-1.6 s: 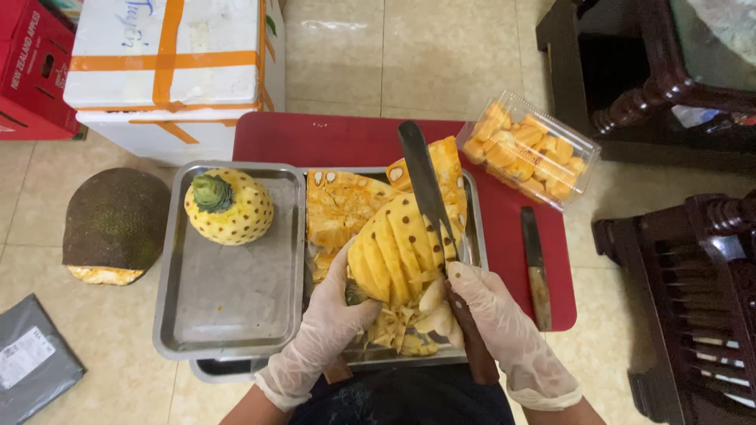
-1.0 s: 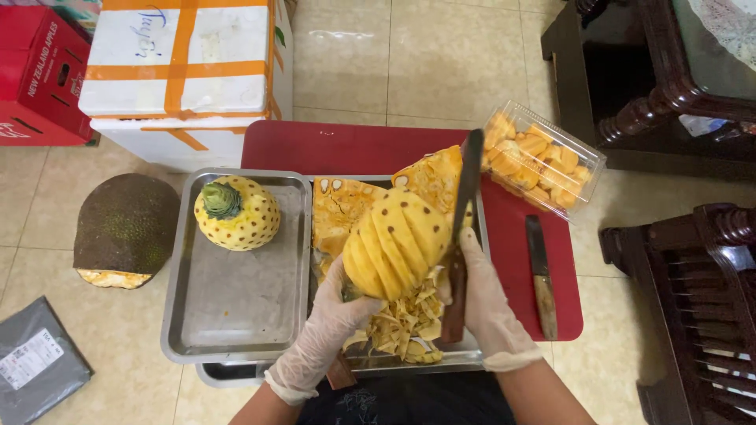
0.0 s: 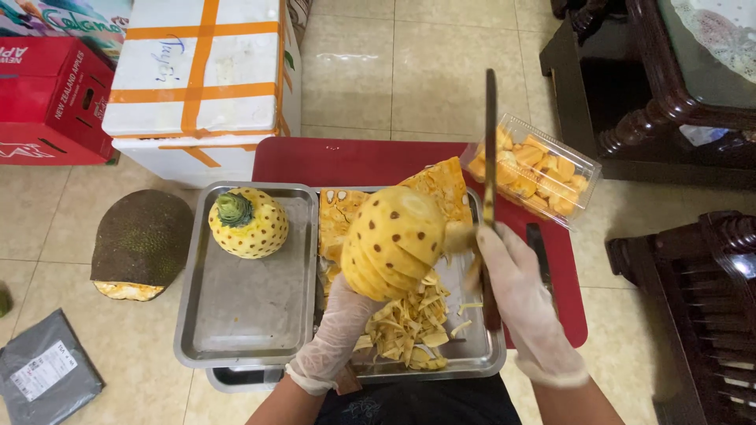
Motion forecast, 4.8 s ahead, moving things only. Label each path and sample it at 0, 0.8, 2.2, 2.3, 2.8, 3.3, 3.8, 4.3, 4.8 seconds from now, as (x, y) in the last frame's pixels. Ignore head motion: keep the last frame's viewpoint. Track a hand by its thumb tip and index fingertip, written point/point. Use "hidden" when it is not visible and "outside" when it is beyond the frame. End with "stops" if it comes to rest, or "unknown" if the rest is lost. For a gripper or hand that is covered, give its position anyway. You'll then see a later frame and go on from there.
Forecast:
peeled pineapple with spiral grooves: (393, 242) (370, 220) (386, 208) (386, 210) (384, 214) (385, 220) (386, 223) (389, 225) (392, 232)
large knife with reddish-brown wooden handle: (489, 207) (404, 259) (442, 236) (434, 240) (431, 243) (428, 239) (450, 249) (425, 277) (418, 260)
left hand: (358, 259)/(381, 244) (376, 258)/(351, 229) (397, 246)/(375, 218) (398, 247)/(377, 218) (392, 259)/(369, 225) (371, 248)/(366, 223) (386, 270)/(375, 243) stops
right hand: (477, 234)/(451, 245) (409, 299)/(411, 293) (459, 245)/(422, 284) (453, 250)/(420, 275) (450, 252)/(426, 259) (448, 242)/(419, 260) (444, 275)/(438, 298) (425, 303)/(439, 304) (415, 284)/(421, 292)

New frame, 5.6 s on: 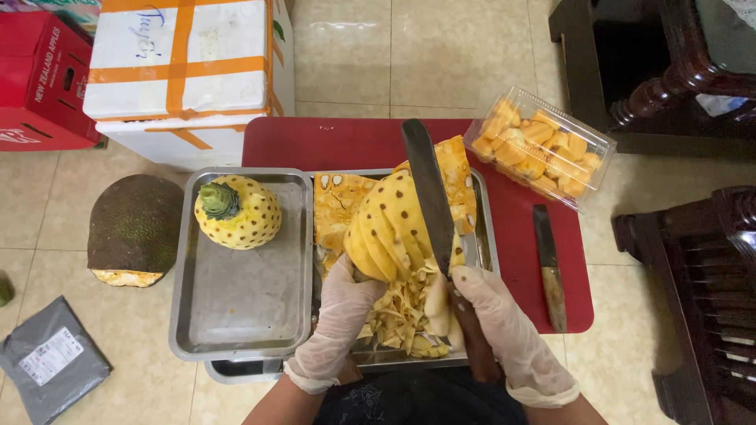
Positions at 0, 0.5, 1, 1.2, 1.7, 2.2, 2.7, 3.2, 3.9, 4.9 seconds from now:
peeled pineapple with spiral grooves: (395, 228) (395, 230) (393, 234) (395, 234) (390, 233) (388, 230) (377, 219) (378, 216) (381, 214) (388, 214)
large knife with reddish-brown wooden handle: (444, 250) (440, 259) (428, 256) (426, 254) (426, 251) (456, 234) (401, 281) (398, 276) (392, 256) (415, 265)
left hand: (392, 279)/(380, 253) (399, 281)/(384, 252) (394, 282)/(382, 249) (394, 281)/(384, 251) (380, 284)/(374, 252) (362, 273)/(357, 263) (361, 268)/(350, 261) (358, 262)/(349, 261) (353, 257)/(342, 254) (364, 262)/(353, 254)
right hand: (453, 270)/(427, 309) (454, 271)/(427, 316) (439, 267)/(417, 315) (433, 269)/(412, 307) (435, 263)/(413, 304) (456, 249)/(430, 285) (402, 314)/(420, 316) (395, 304)/(412, 315) (385, 278)/(383, 280) (425, 277)/(403, 317)

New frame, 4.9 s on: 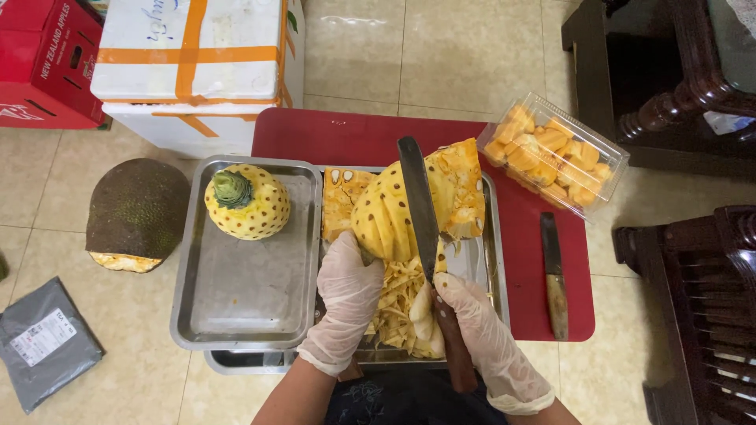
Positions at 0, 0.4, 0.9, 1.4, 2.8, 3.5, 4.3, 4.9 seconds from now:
large knife with reddish-brown wooden handle: (430, 263) (428, 252) (426, 250) (436, 234) (421, 258) (426, 233) (437, 253) (434, 248)
left hand: (374, 258)/(363, 249) (379, 261)/(367, 255) (370, 266)/(359, 255) (348, 250)/(351, 246) (364, 260)/(356, 250) (357, 259)/(352, 237) (373, 254)/(358, 244) (375, 262)/(361, 252)
right hand: (440, 275)/(415, 315) (435, 265)/(412, 305) (434, 258)/(408, 298) (443, 232)/(410, 259) (412, 282)/(407, 276) (413, 248)/(407, 261) (447, 269)/(413, 309) (442, 261)/(413, 299)

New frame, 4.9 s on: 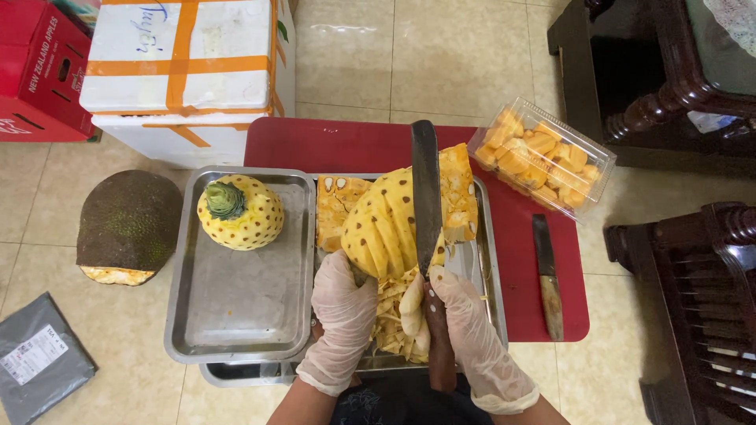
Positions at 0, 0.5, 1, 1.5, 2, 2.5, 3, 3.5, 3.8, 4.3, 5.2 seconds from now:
peeled pineapple with spiral grooves: (389, 224) (391, 224) (396, 222) (401, 233) (372, 231) (370, 226) (383, 225) (376, 226) (376, 226) (390, 233) (380, 224)
large knife with reddish-brown wooden handle: (426, 255) (426, 247) (433, 245) (451, 235) (446, 272) (416, 270) (431, 246) (433, 269) (435, 268) (446, 241) (436, 274)
left hand: (368, 269)/(355, 260) (362, 270)/(348, 253) (360, 269)/(347, 247) (347, 268)/(347, 250) (348, 272)/(337, 258) (351, 262)/(335, 258) (363, 262)/(352, 256) (363, 263)/(348, 252) (365, 264)/(347, 249) (368, 262)/(356, 254) (367, 298)/(361, 286)
right hand: (434, 267)/(406, 306) (435, 261)/(406, 300) (441, 255)/(411, 297) (460, 219)/(425, 263) (434, 296)/(426, 309) (412, 298)/(406, 305) (423, 276)/(406, 300) (446, 270)/(413, 310) (453, 270)/(417, 302) (462, 229)/(432, 255) (438, 305)/(428, 275)

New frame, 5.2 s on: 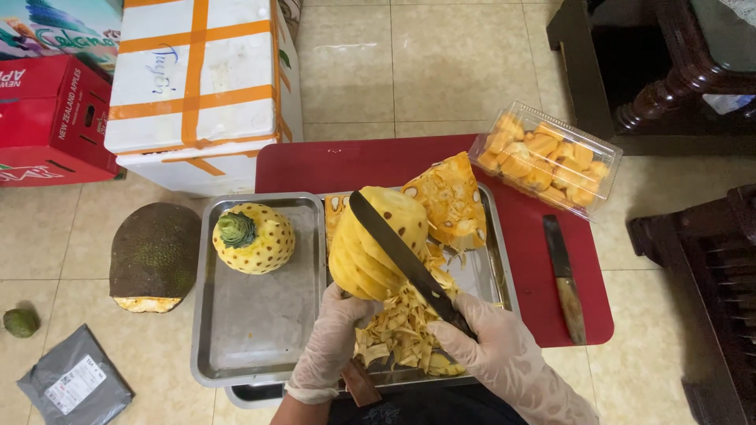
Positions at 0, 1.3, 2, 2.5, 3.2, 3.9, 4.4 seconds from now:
peeled pineapple with spiral grooves: (378, 243) (391, 257) (390, 258) (399, 266) (383, 251) (391, 256) (387, 257)
large knife with reddish-brown wooden handle: (432, 292) (459, 296) (457, 299) (454, 287) (466, 283) (438, 311) (438, 313)
left hand: (370, 317)/(363, 306) (384, 324)/(371, 314) (378, 328)/(373, 316) (387, 331)/(386, 310) (374, 316)/(373, 299) (379, 326)/(399, 317) (375, 331)/(392, 327)
right hand: (434, 323)/(426, 292) (477, 306)/(453, 355) (475, 304)/(453, 360) (469, 285)/(450, 333) (459, 300)/(455, 324) (444, 342)/(444, 337) (444, 344)/(443, 332)

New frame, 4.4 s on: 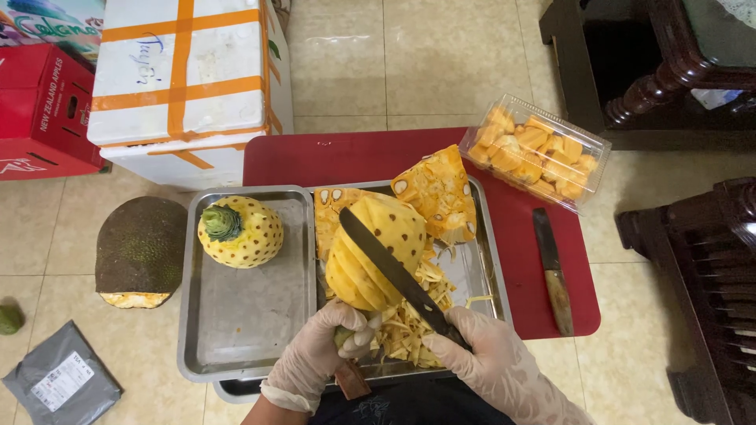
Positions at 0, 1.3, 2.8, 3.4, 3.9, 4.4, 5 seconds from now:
peeled pineapple with spiral grooves: (376, 251) (382, 251) (400, 274) (376, 246) (382, 246) (388, 254) (379, 251)
large knife with reddish-brown wooden handle: (425, 307) (415, 282) (438, 279) (423, 317) (425, 314) (412, 294) (428, 295)
left hand: (363, 325)/(380, 321) (364, 331)/(368, 330) (372, 343)/(380, 340) (366, 316)/(378, 321) (370, 317)/(382, 322) (372, 325)/(383, 322) (364, 318)/(376, 327)
right hand: (430, 338)/(430, 326) (416, 308)/(402, 283) (449, 290)/(426, 341) (430, 351)/(443, 345) (431, 349)/(442, 343) (414, 324)/(410, 322) (446, 316)/(429, 363)

